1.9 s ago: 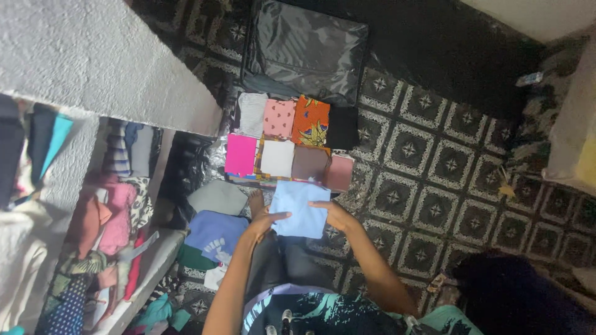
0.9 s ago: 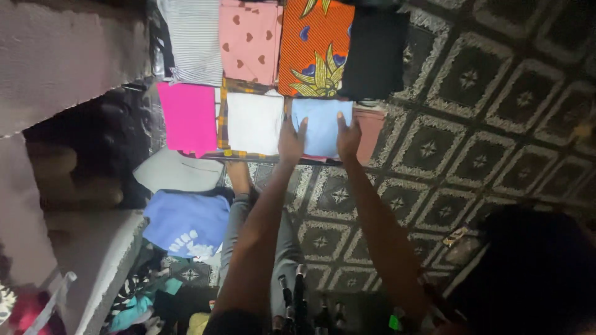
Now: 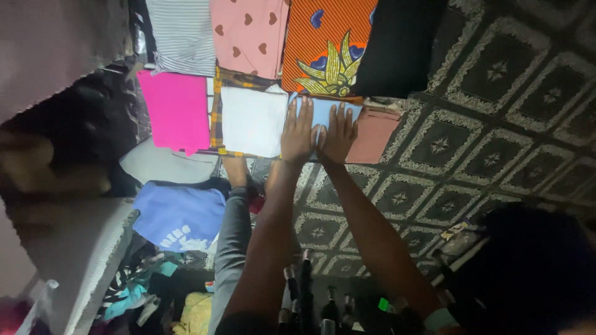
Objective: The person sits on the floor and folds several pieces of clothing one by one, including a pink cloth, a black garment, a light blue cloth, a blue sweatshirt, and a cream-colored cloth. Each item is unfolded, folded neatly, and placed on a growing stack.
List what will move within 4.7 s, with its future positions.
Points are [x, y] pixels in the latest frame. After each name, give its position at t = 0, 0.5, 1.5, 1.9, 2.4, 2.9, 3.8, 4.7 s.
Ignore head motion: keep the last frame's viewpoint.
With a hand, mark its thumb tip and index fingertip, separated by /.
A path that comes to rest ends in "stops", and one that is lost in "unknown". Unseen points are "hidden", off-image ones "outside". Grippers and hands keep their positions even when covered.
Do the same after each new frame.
light blue folded cloth: [323, 123] [321, 121] [306, 120] stops
blue sweatshirt with white print: [180, 217] [180, 217] [180, 217] [200, 216] [159, 228] [184, 207] [99, 326] outside
left hand: [319, 125]/[309, 101] [320, 124]/[307, 100] [198, 209]/[171, 221] [200, 232]/[195, 249] [133, 286]/[130, 286] outside unknown
right hand: [323, 127]/[336, 106] [323, 124]/[336, 104] [318, 123]/[330, 102] [322, 122]/[334, 102] [218, 231]/[219, 213] outside outside unknown

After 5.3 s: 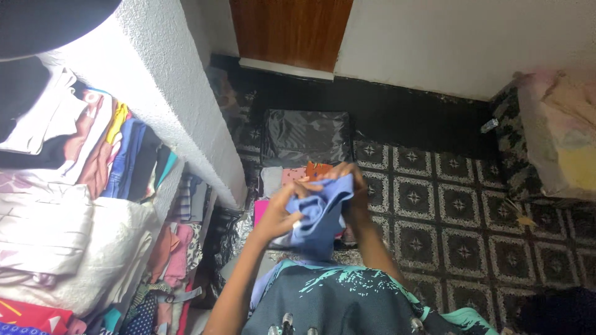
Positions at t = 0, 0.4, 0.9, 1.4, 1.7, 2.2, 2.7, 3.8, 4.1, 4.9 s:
blue sweatshirt with white print: [319, 214] [319, 193] [326, 178] [329, 200] [343, 230] [335, 242] [329, 239] [322, 223] [332, 215] [327, 199]
left hand: [303, 211]/[302, 199] [270, 180]/[252, 174] [250, 166]/[249, 159] [268, 182]/[266, 179] [270, 212]/[275, 211] [354, 211]/[345, 192] [340, 208]/[325, 187] [322, 205]/[330, 186] [304, 202]/[311, 189] [330, 209]/[321, 183]
right hand: [344, 175]/[342, 179] [390, 157]/[394, 153] [399, 152]/[406, 152] [389, 181]/[393, 170] [398, 191]/[404, 184] [345, 190]/[349, 178] [336, 184]/[332, 167] [346, 191]/[340, 188] [361, 177]/[358, 167] [341, 176]/[343, 166]

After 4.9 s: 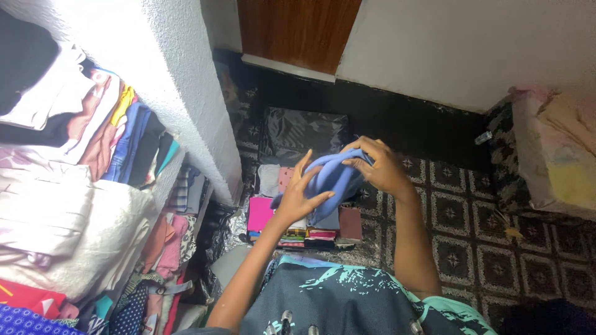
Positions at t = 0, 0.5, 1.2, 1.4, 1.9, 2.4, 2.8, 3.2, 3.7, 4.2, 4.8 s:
blue sweatshirt with white print: [328, 183] [326, 197] [340, 173] [339, 173] [348, 188] [348, 170] [335, 169] [338, 175] [333, 190] [322, 182] [301, 177]
left hand: [330, 195]/[323, 170] [320, 206]/[310, 196] [334, 208]/[322, 176] [327, 188]/[323, 170] [300, 219]/[298, 205] [264, 190]/[256, 188] [264, 195]/[257, 170] [336, 191]/[314, 159] [326, 179]/[301, 149] [303, 160]/[295, 144] [291, 153]/[301, 138]
right hand: [343, 162]/[345, 152] [355, 159]/[354, 149] [357, 146]/[357, 136] [355, 146]/[353, 138] [399, 143]/[402, 133] [421, 126]/[422, 117] [391, 140]/[391, 134] [344, 152]/[348, 145] [349, 150]/[354, 144] [342, 158]/[351, 151] [325, 169]/[350, 115]

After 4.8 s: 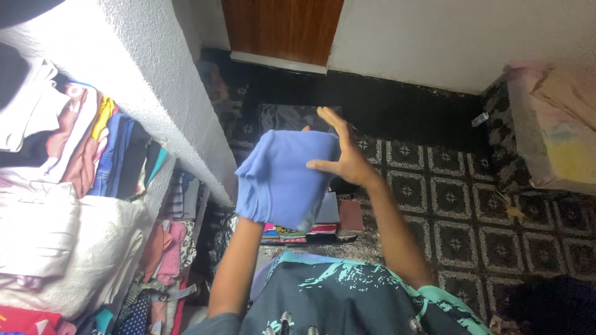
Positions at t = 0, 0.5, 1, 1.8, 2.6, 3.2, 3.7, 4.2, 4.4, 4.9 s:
blue sweatshirt with white print: [286, 177] [296, 158] [299, 158] [318, 204] [318, 144] [297, 164] [277, 178] [287, 184] [283, 184] [290, 183]
left hand: [274, 154]/[283, 138] [275, 139]/[285, 127] [273, 177]/[279, 168] [289, 202]/[309, 202] [292, 160]/[292, 158] [244, 169]/[251, 163] [272, 189]/[284, 179] [283, 178]/[291, 166] [288, 175]/[293, 161] [278, 179]/[286, 157]
right hand: [309, 166]/[327, 110] [326, 146]/[326, 135] [342, 146]/[340, 124] [330, 153]/[329, 145] [359, 147]/[349, 132] [314, 157]/[302, 155] [278, 186]/[268, 181] [296, 197]/[288, 193] [295, 204]/[292, 209] [272, 192]/[277, 161]

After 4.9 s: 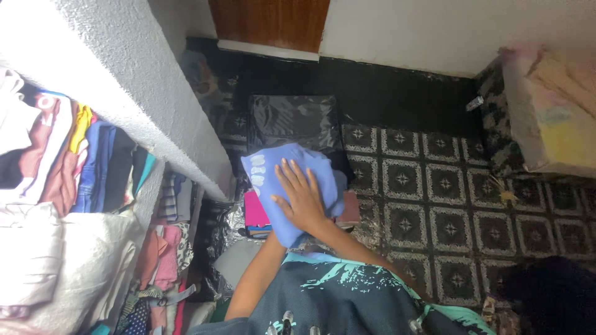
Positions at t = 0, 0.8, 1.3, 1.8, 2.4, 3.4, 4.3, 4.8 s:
blue sweatshirt with white print: [291, 188] [282, 193] [278, 192] [292, 191] [270, 202] [291, 182] [301, 184] [282, 192]
left hand: [278, 185]/[285, 161] [273, 174]/[287, 158] [274, 177]/[290, 167] [279, 199]/[295, 189] [295, 187]/[298, 182] [246, 181]/[267, 170] [245, 187]/[245, 192] [288, 195]/[296, 182]
right hand: [273, 197]/[277, 166] [303, 235]/[291, 198] [295, 220]/[303, 191] [304, 189]/[308, 186] [292, 236]/[297, 212] [325, 198]/[312, 192] [334, 189]/[323, 183] [305, 208]/[291, 200]

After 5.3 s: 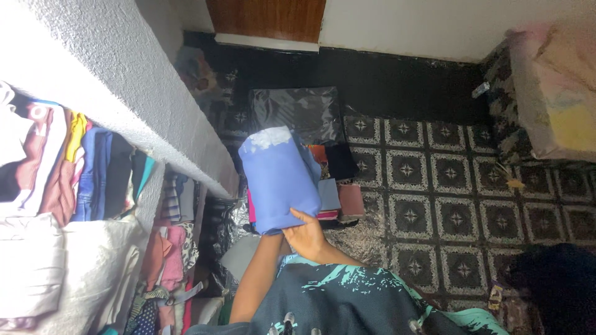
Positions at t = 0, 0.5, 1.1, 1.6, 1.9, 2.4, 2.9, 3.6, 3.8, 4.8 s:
blue sweatshirt with white print: [279, 181] [283, 180] [294, 177] [303, 187] [317, 191] [314, 232] [299, 255] [295, 239] [293, 227] [270, 165]
left hand: [278, 178]/[287, 163] [266, 176]/[285, 164] [254, 168]/[276, 157] [283, 181]/[290, 184] [303, 216]/[299, 207] [302, 235]/[303, 235] [277, 245]/[290, 251] [283, 231]/[284, 241] [283, 223]/[282, 234] [274, 166]/[265, 161]
right hand: [293, 210]/[285, 205] [320, 193]/[315, 186] [324, 184]/[329, 169] [322, 185]/[314, 183] [334, 193]/[333, 182] [332, 228]/[326, 230] [318, 258]/[312, 263] [304, 232]/[301, 242] [300, 221]/[301, 227] [276, 165]/[283, 158]

